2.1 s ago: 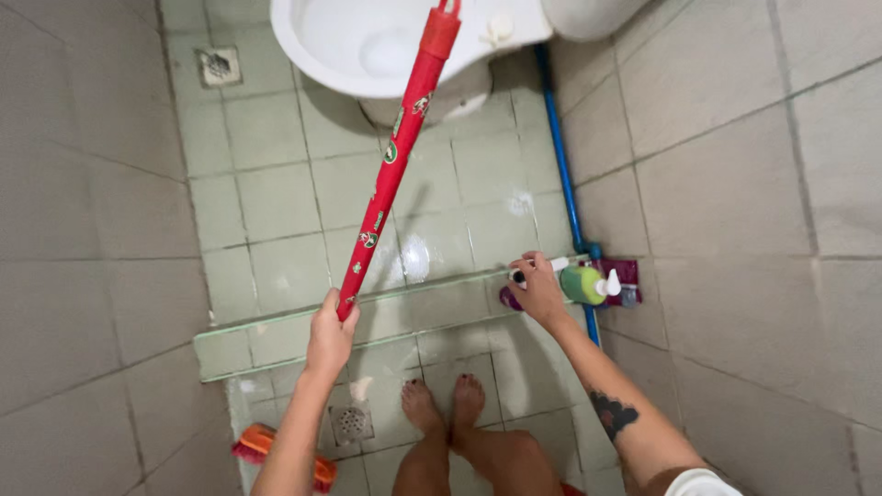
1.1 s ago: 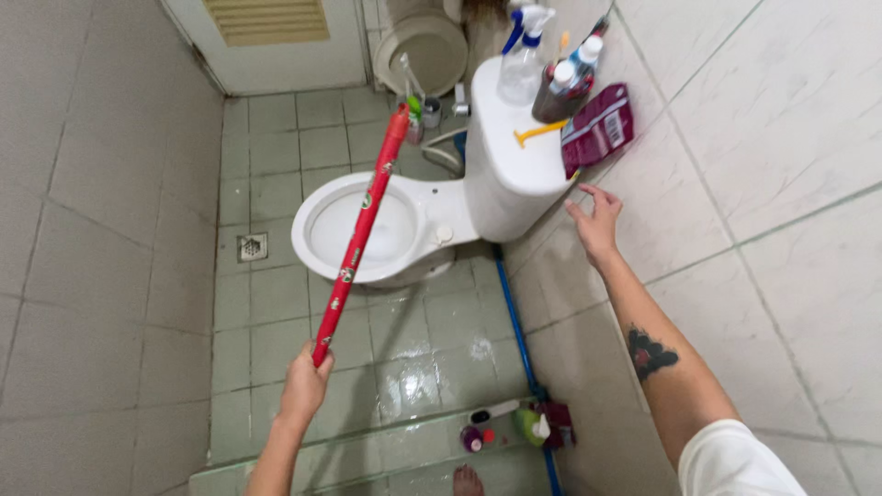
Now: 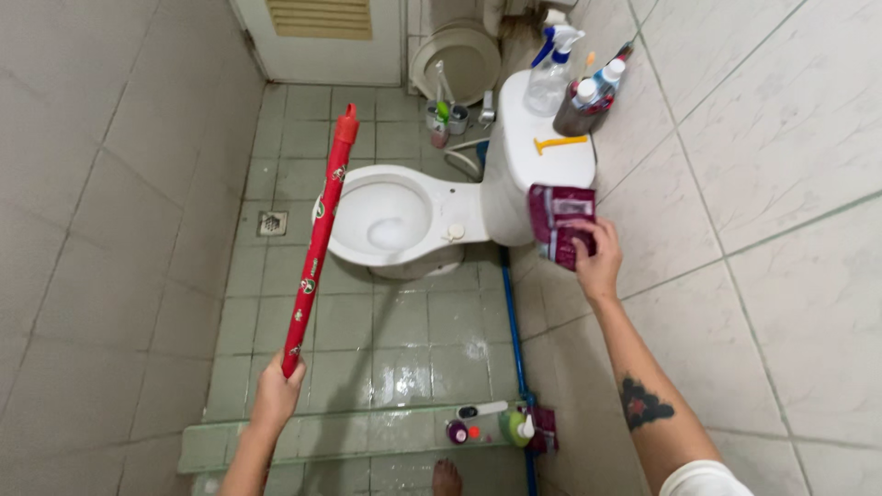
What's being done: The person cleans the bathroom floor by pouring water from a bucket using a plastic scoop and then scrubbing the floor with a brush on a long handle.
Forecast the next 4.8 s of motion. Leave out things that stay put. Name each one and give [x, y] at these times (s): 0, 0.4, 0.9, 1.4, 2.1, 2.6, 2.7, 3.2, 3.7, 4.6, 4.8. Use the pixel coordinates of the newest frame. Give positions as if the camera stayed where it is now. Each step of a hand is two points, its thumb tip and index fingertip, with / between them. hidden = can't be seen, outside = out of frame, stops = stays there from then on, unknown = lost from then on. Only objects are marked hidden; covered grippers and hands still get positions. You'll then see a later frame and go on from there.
long red-handled scrub brush with orange head: [296, 338] [263, 388] [208, 483] outside outside outside outside [226, 483] [245, 471] [241, 449] [264, 424]
maroon detergent pouch with barcode: [562, 222] [458, 309] [413, 381] [356, 442] [250, 463] [257, 449] [281, 445] [397, 444] [385, 461] [389, 403] [407, 376]
left hand: [301, 361]/[297, 358] [267, 421]/[264, 416] outside outside outside outside outside outside [242, 493]/[236, 490] [239, 471]/[234, 467] [261, 447]/[255, 442]
right hand: [574, 239]/[579, 224] [484, 313]/[487, 310] [437, 377]/[434, 364] [372, 433]/[379, 427] [264, 450]/[266, 445] [274, 439]/[281, 433] [298, 436]/[302, 430] [406, 437]/[415, 433] [402, 458]/[408, 450] [400, 397]/[408, 394] [416, 368]/[422, 365]

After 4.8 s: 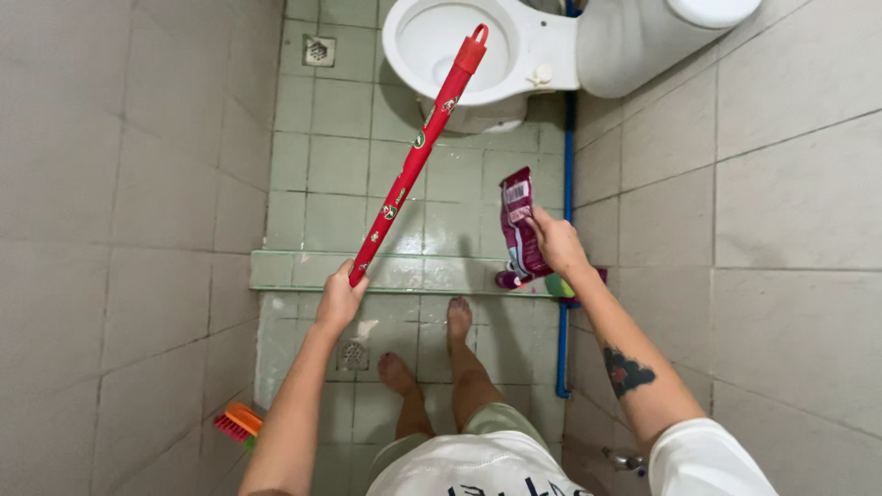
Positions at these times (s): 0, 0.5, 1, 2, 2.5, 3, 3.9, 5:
long red-handled scrub brush with orange head: [365, 256] [393, 219] [334, 231] [335, 180] [413, 141] [440, 103] [426, 109] [429, 118]
maroon detergent pouch with barcode: [521, 225] [506, 155] [408, 141] [480, 96] [710, 40] outside outside outside
left hand: [365, 276]/[356, 272] [391, 241]/[384, 237] [341, 250]/[337, 245] [337, 200]/[335, 193] [412, 163]/[406, 161] [441, 125]/[435, 123] [426, 136]/[421, 132] [429, 142]/[423, 139]
right hand: [528, 219]/[533, 217] [508, 160]/[511, 158] [414, 149]/[410, 144] [502, 119]/[504, 117] [691, 82]/[692, 83] [785, 14]/[767, 19] outside [682, 22]/[677, 26]

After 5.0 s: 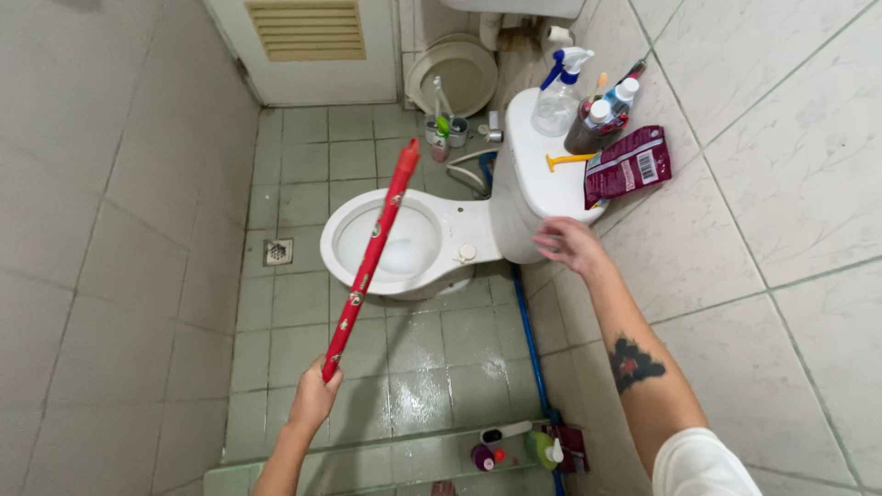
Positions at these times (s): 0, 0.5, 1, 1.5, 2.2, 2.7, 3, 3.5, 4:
long red-handled scrub brush with orange head: [338, 344] [358, 406] outside outside outside outside outside outside outside
left hand: [339, 369]/[334, 365] [354, 428]/[349, 415] outside/[375, 480] outside outside outside outside outside outside
right hand: [551, 222]/[550, 223] [449, 368]/[440, 302] [468, 463]/[475, 424] outside outside outside outside outside outside

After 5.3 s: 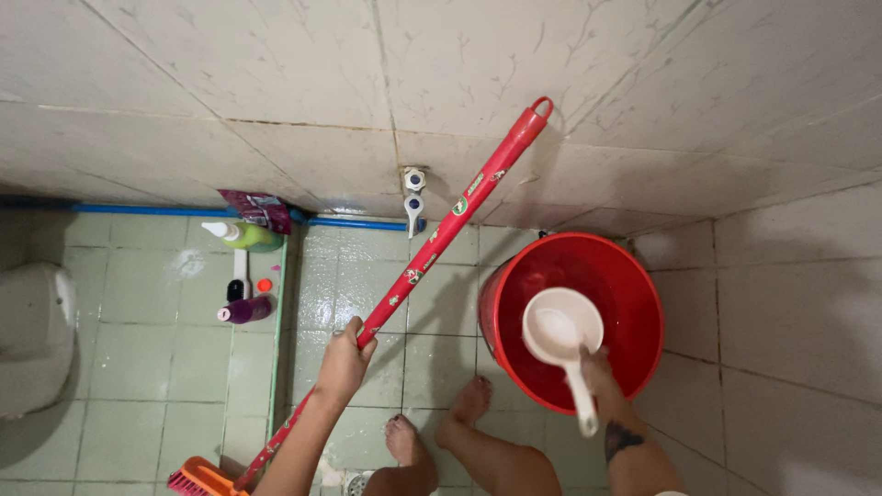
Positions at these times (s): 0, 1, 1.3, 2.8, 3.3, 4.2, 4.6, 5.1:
long red-handled scrub brush with orange head: [378, 317] [368, 346] [348, 373] [346, 393] [370, 384] [447, 346] [387, 351] [300, 441]
white plastic water scoop: [562, 331] [534, 340] [407, 355] [393, 372] [511, 385] [600, 378] [600, 378] hidden
left hand: [374, 341]/[362, 331] [364, 371]/[354, 353] [348, 392]/[334, 377] [348, 409]/[336, 394] [371, 402]/[360, 388] [449, 364]/[434, 347] [393, 372]/[376, 358] [346, 419]/[331, 402]
right hand: [580, 340]/[588, 347] [553, 355]/[555, 359] [463, 362]/[466, 359] [444, 374]/[446, 380] [529, 385]/[533, 390] [533, 325]/[515, 292] [410, 331]/[372, 277] [253, 346]/[279, 339]

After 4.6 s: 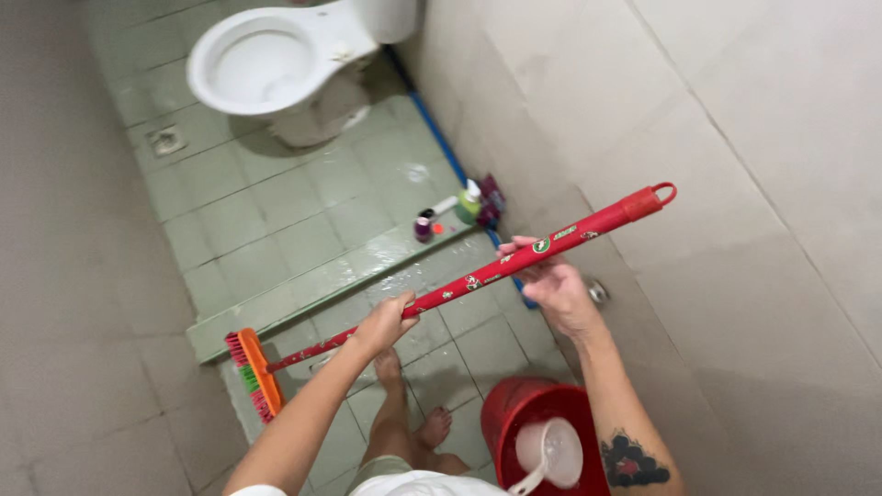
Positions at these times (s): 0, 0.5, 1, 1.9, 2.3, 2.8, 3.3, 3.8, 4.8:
long red-handled scrub brush with orange head: [425, 303] [341, 307] [366, 263] [427, 180] [399, 208] [425, 214] [471, 188] [390, 219] [334, 252]
left hand: [417, 320]/[412, 301] [355, 324]/[352, 305] [377, 284]/[374, 267] [443, 201]/[432, 201] [413, 231]/[406, 232] [432, 250]/[427, 246] [476, 216]/[470, 210] [399, 248]/[392, 236] [351, 277]/[344, 266]
right hand: [523, 290]/[517, 239] [434, 214]/[442, 224] [475, 152]/[485, 179] [552, 17]/[548, 54] [492, 65]/[501, 73] [523, 72]/[523, 106] [613, 73]/[603, 92] [495, 124]/[505, 135] [408, 176]/[425, 186]

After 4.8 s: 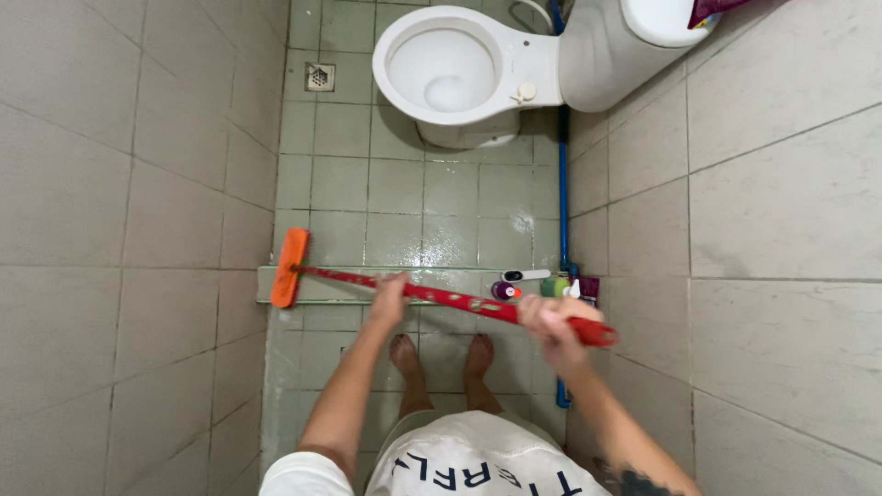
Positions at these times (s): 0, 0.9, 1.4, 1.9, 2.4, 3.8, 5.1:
long red-handled scrub brush with orange head: [416, 292] [395, 288] [460, 294] [446, 291] [446, 291] [430, 298] [518, 299]
left hand: [408, 296]/[407, 283] [391, 296]/[389, 278] [448, 297]/[447, 286] [433, 295]/[431, 283] [429, 291]/[429, 280] [425, 302]/[415, 285] [503, 307]/[493, 288]
right hand: [548, 315]/[556, 330] [517, 307]/[521, 322] [620, 317]/[628, 338] [586, 327]/[591, 341] [586, 314]/[594, 332] [565, 316]/[585, 328] [716, 326]/[735, 342]

